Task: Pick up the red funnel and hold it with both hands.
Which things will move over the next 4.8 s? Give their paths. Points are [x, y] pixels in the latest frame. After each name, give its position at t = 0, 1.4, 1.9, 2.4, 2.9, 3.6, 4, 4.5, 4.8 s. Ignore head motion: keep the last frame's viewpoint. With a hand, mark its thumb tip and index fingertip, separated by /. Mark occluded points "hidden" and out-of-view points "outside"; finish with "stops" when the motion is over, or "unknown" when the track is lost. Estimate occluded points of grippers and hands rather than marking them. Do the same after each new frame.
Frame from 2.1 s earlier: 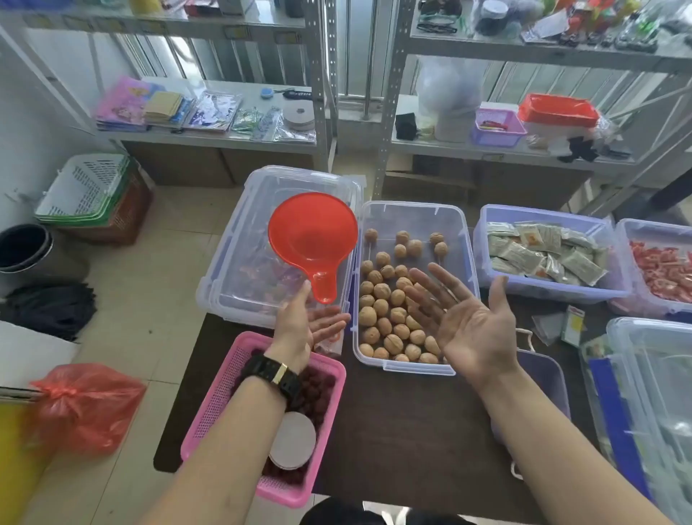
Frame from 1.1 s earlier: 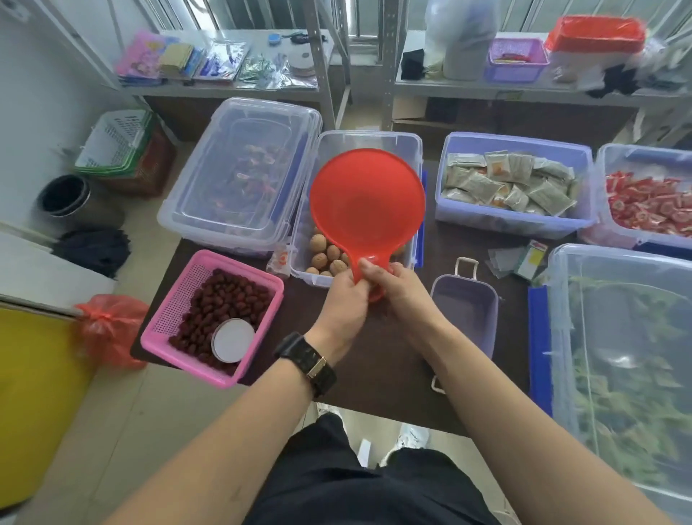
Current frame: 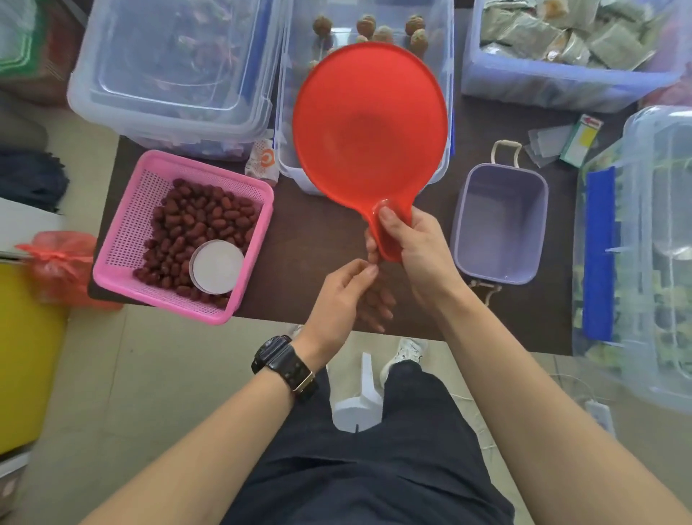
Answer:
red plastic funnel scoop: [370, 132] [370, 170] [372, 212] [367, 213] [370, 227] [390, 218] [437, 181] [428, 151] [417, 143]
left hand: [375, 268]/[385, 283] [358, 284]/[360, 299] [349, 270]/[354, 291] [345, 272]/[347, 296] [352, 283]/[356, 309] [363, 274]/[364, 298] [405, 256]/[400, 270] [398, 211]/[399, 230] [385, 207]/[387, 221]
right hand: [381, 209]/[372, 226] [372, 246]/[364, 263] [371, 264]/[365, 281] [366, 271]/[359, 281] [375, 277]/[365, 286] [382, 275]/[372, 288] [423, 249]/[407, 260] [414, 212]/[401, 229] [401, 209]/[390, 219]

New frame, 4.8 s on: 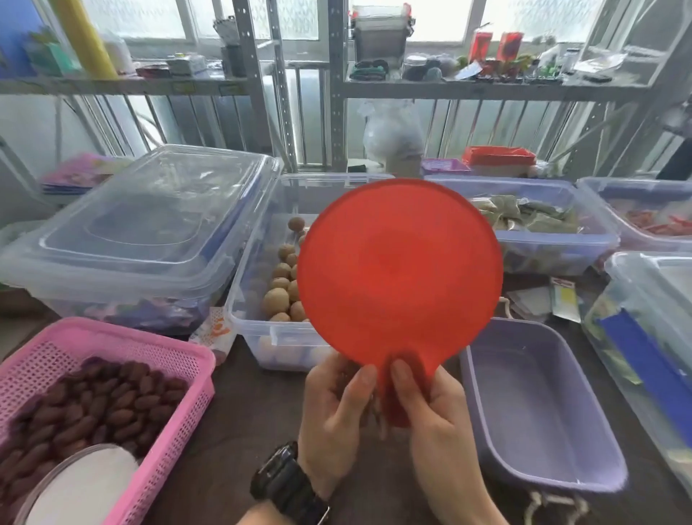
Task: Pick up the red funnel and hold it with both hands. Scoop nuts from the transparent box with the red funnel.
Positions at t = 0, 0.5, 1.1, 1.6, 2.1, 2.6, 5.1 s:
red plastic funnel scoop: [400, 277] [407, 272] [378, 221] [328, 162] [344, 228] [318, 269] [315, 275]
scoopful of walnuts: hidden hidden hidden hidden hidden [293, 292] [276, 288]
left hand: [372, 361]/[377, 384] [380, 359]/[395, 385] [322, 332]/[342, 328] [326, 344]/[326, 383] [316, 334]/[347, 371] [316, 332]/[347, 372] [312, 323]/[359, 354]
right hand: [394, 363]/[381, 383] [398, 362]/[389, 396] [403, 324]/[388, 358] [392, 196]/[391, 223] [381, 234]/[372, 224] [356, 294]/[358, 290] [349, 300]/[355, 303]

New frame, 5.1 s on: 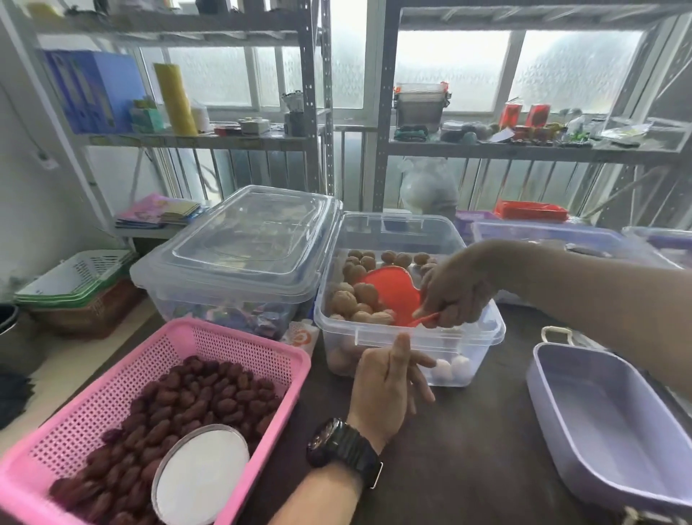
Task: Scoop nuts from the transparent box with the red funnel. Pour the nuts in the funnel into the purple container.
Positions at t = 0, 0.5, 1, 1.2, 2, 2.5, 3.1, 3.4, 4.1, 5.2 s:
red plastic funnel scoop: [391, 293] [386, 293] [376, 274] [377, 260] [480, 244] [574, 275] [657, 332] [660, 354] [639, 359] [620, 330]
scoopful of walnuts: [357, 303] [358, 302] [365, 265] [371, 253] [469, 230] [553, 256] [645, 322] [642, 356] [605, 395] [595, 401]
left hand: [401, 328]/[439, 363] [395, 324]/[437, 363] [405, 323]/[428, 348] [411, 322]/[436, 350] [495, 352]/[490, 407] [556, 396]/[527, 421] [528, 376]/[518, 412] [528, 373]/[521, 412] [530, 378]/[527, 412] [515, 371]/[518, 405]
right hand: [421, 318]/[429, 320] [412, 317]/[413, 318] [397, 277]/[406, 300] [410, 274]/[415, 280] [530, 250]/[530, 264] [636, 281]/[647, 309] outside outside outside outside

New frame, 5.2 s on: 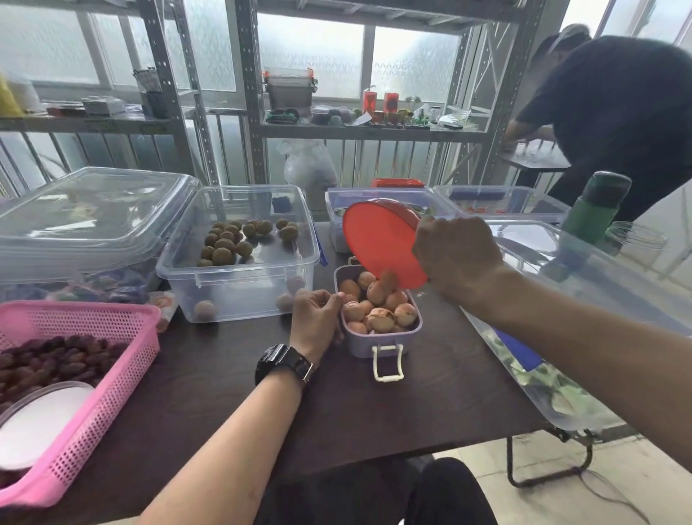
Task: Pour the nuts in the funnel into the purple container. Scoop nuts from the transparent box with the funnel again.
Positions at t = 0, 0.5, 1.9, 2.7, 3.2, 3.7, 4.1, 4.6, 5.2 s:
red plastic funnel scoop: [384, 242] [403, 228] [268, 177] [207, 211] [208, 252] [233, 254] [235, 251] [243, 253] [261, 189]
scoopful of walnuts: hidden hidden hidden hidden hidden hidden [210, 269] [224, 261] [264, 184]
left hand: [340, 292]/[341, 315] [343, 282]/[341, 302] [241, 259]/[269, 282] [245, 260]/[267, 288] [242, 260]/[251, 295] [244, 258]/[252, 302] [247, 260]/[255, 305] [246, 261]/[257, 308] [252, 260]/[269, 291]
right hand: [442, 240]/[439, 245] [462, 236]/[467, 236] [317, 176]/[312, 180] [224, 210]/[225, 216] [226, 230]/[229, 236] [247, 226]/[246, 226] [264, 240]/[272, 249] [272, 243]/[270, 238] [317, 190]/[299, 190]

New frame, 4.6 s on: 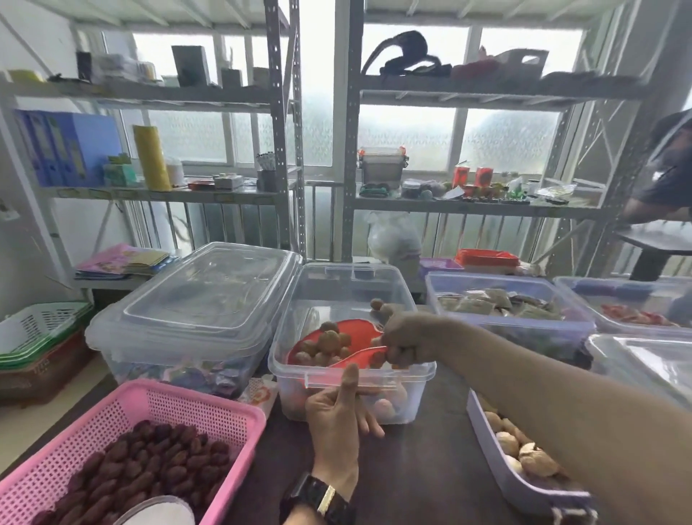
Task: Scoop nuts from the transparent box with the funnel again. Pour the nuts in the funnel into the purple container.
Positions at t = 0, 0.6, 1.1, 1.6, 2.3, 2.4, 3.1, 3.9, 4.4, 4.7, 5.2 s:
red plastic funnel scoop: [346, 346] [382, 290] [462, 304] [583, 379] [535, 350] [536, 351] [539, 346] [549, 350] [550, 342] [560, 334] [602, 322]
scoopful of walnuts: [322, 347] [377, 279] [439, 290] [548, 375] [507, 363] [507, 365] [496, 378] [511, 396] stops
single walnut: hidden hidden hidden hidden hidden hidden hidden [447, 355] [441, 376] [437, 388] [437, 388]
left hand: [359, 368]/[364, 427] [366, 370]/[377, 403] [405, 391]/[404, 427] [512, 428]/[498, 464] [479, 409]/[478, 442] [483, 410]/[473, 442] [478, 410]/[468, 439] [469, 414]/[475, 446] [467, 413]/[455, 444] [477, 421]/[467, 453] [488, 409]/[489, 444]
right hand: [379, 340]/[374, 331] [443, 294]/[425, 295] [529, 318]/[515, 329] [651, 398]/[665, 426] [589, 363]/[616, 395] [592, 366]/[621, 399] [601, 365]/[623, 398] [627, 387]/[632, 391] [629, 378]/[634, 386] [648, 371]/[646, 378] outside

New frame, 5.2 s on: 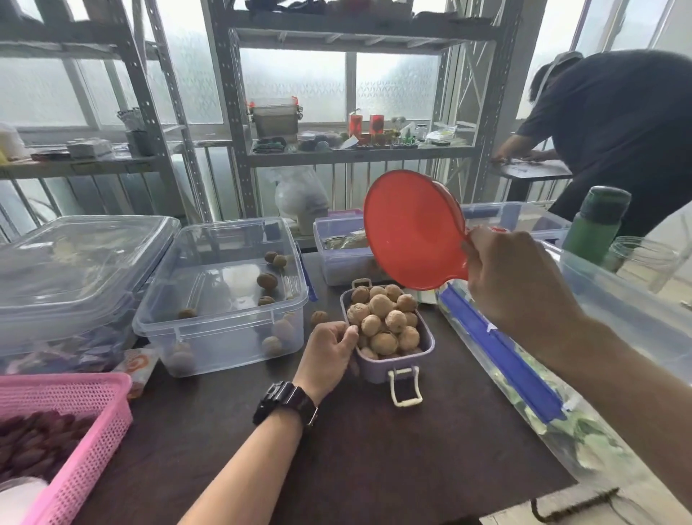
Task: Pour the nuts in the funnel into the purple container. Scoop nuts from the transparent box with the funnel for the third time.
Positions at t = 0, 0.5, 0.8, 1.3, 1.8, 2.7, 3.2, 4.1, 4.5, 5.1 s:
red plastic funnel scoop: [414, 229] [436, 229] [443, 231] [438, 239] [435, 245] [345, 197] [231, 230] [206, 293] [219, 291] [256, 250]
single walnut: [319, 318] [325, 323] [329, 325] [337, 331] [382, 334] hidden hidden hidden hidden hidden
small scoopful of walnuts: hidden hidden hidden hidden hidden hidden hidden hidden [189, 312] [230, 255]
left hand: [355, 325]/[353, 352] [331, 323]/[324, 310] [323, 326]/[316, 311] [350, 338]/[334, 328] [402, 338]/[374, 327] [355, 326]/[350, 354] [325, 323]/[332, 356] [235, 308]/[268, 334] [234, 308]/[267, 332] [228, 306]/[265, 328]
right hand: [473, 248]/[476, 261] [494, 251]/[495, 262] [501, 254]/[502, 269] [492, 260]/[494, 275] [492, 265]/[496, 281] [398, 208]/[398, 219] [269, 233]/[266, 234] [254, 283]/[255, 290] [250, 278]/[251, 285] [296, 247]/[290, 265]

